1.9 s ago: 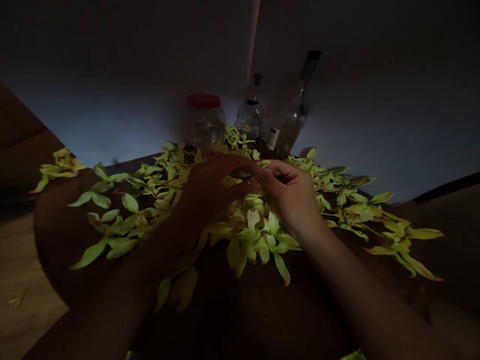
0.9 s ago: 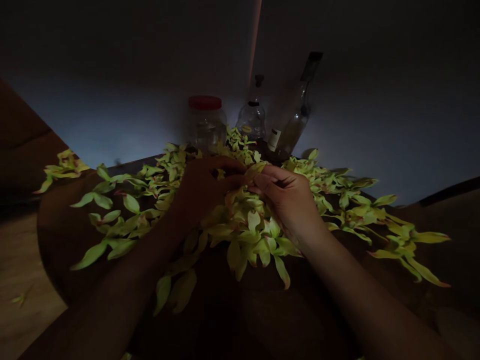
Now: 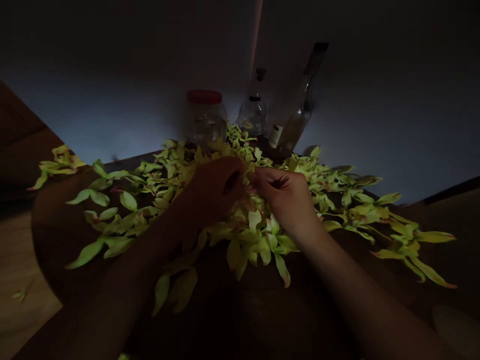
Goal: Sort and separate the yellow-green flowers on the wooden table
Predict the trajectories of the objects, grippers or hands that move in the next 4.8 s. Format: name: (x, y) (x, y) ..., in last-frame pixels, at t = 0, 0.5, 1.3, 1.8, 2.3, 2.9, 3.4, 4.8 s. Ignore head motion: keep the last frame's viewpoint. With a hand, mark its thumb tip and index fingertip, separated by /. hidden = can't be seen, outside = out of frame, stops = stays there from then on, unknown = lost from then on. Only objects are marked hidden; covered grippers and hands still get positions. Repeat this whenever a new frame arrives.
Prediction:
yellow-green flower sprig: (251, 174) (274, 163) (250, 172) (252, 171) (251, 172) (251, 170) (270, 167) (266, 170)
left hand: (240, 178)/(239, 185) (180, 128)/(182, 134) (242, 170)/(243, 171) (242, 172)/(244, 174) (245, 180)/(245, 177) (245, 176)/(241, 173) (172, 135)/(178, 135) unknown
right hand: (248, 177)/(261, 195) (275, 163)/(277, 167) (249, 170)/(245, 184) (244, 177)/(255, 191) (246, 177)/(254, 195) (243, 177)/(255, 193) (270, 167)/(274, 177) (264, 170)/(271, 182)

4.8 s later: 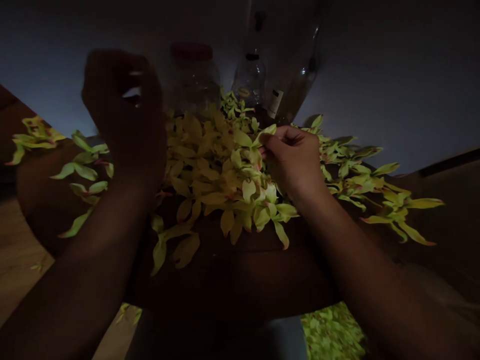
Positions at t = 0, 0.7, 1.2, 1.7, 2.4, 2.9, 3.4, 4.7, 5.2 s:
yellow-green flower sprig: (263, 136) (250, 133) (250, 139) (266, 129) (250, 132) (254, 140) (253, 129) (260, 132) (247, 132)
right hand: (261, 137)/(268, 150) (247, 135)/(248, 150) (248, 141)/(254, 157) (266, 128)/(267, 141) (248, 136)/(248, 148) (254, 140)/(259, 155) (247, 132)/(248, 145) (261, 134)/(264, 140) (241, 135)/(252, 152)

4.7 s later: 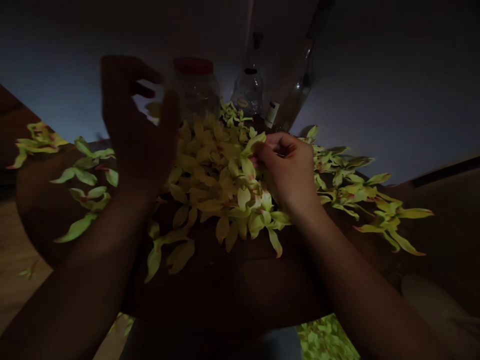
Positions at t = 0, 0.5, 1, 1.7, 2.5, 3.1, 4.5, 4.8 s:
yellow-green flower sprig: (254, 143) (241, 143) (245, 145) (254, 147) (241, 144) (244, 144) (247, 150) (251, 147)
left hand: (173, 99)/(173, 88) (244, 152)/(232, 148) (240, 151)/(236, 150) (150, 89)/(161, 97) (235, 149)/(234, 147) (244, 149)/(237, 146) unknown
right hand: (255, 144)/(258, 150) (235, 146)/(246, 162) (237, 149)/(237, 158) (249, 148)/(248, 148) (238, 148)/(240, 152) (240, 147)/(239, 146) (245, 152)/(247, 137) (243, 147)/(247, 146)

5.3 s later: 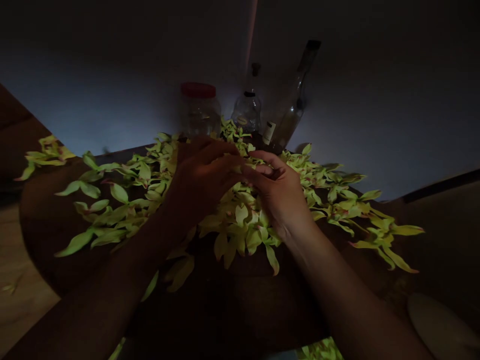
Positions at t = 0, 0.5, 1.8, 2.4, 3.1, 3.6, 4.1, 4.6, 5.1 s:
left hand: (247, 173)/(243, 163) (246, 171)/(245, 165) (190, 132)/(196, 137) (209, 148)/(208, 135) (206, 157)/(209, 140) (205, 144)/(204, 144) (175, 105)/(178, 91) (211, 259)/(220, 231) (211, 237)/(220, 232)
right hand: (243, 167)/(250, 154) (243, 165)/(246, 158) (237, 169)/(241, 170) (252, 159)/(248, 145) (248, 146)/(247, 148) (252, 153)/(255, 138) (248, 218)/(240, 218) (260, 215)/(264, 182) (272, 232)/(257, 219)

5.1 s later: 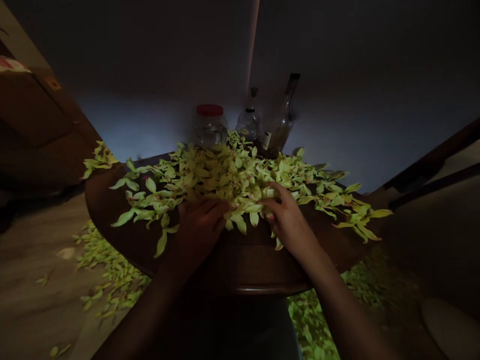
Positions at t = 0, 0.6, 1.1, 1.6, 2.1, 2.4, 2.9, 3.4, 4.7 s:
long red-tipped yellow-green sprig: hidden hidden hidden hidden (280, 222) (278, 224) (286, 246) (275, 234) (255, 222)
left hand: (223, 213)/(230, 210) (195, 228)/(193, 209) (216, 239)/(221, 223) (213, 234)/(215, 228) (212, 230)/(212, 215) (213, 232)/(215, 217) (212, 232)/(214, 221) (216, 202)/(215, 198) (246, 150)/(248, 152)
right hand: (268, 212)/(257, 204) (267, 199)/(257, 193) (262, 211)/(250, 191) (256, 203)/(251, 202) (262, 195)/(266, 192) (254, 215)/(240, 209) (252, 223)/(238, 223) (243, 187)/(240, 184) (243, 155)/(239, 159)

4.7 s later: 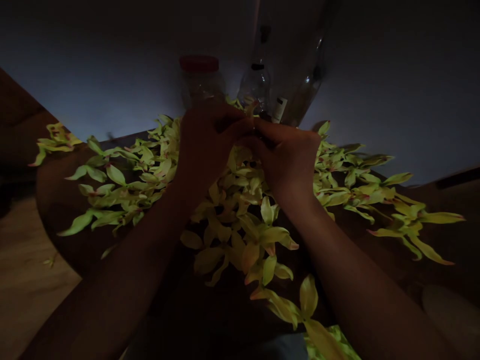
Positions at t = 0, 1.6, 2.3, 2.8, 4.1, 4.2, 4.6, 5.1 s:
long red-tipped yellow-green sprig: (263, 240) hidden (265, 247) (259, 255) (233, 241) (224, 241) (240, 252) (227, 258)
right hand: (246, 130)/(240, 138) (321, 103)/(331, 85) (317, 245)/(289, 187) (309, 290)/(283, 281) (222, 265)/(222, 236) (236, 249)/(220, 232) (232, 249)/(227, 241) (247, 253)/(234, 247)

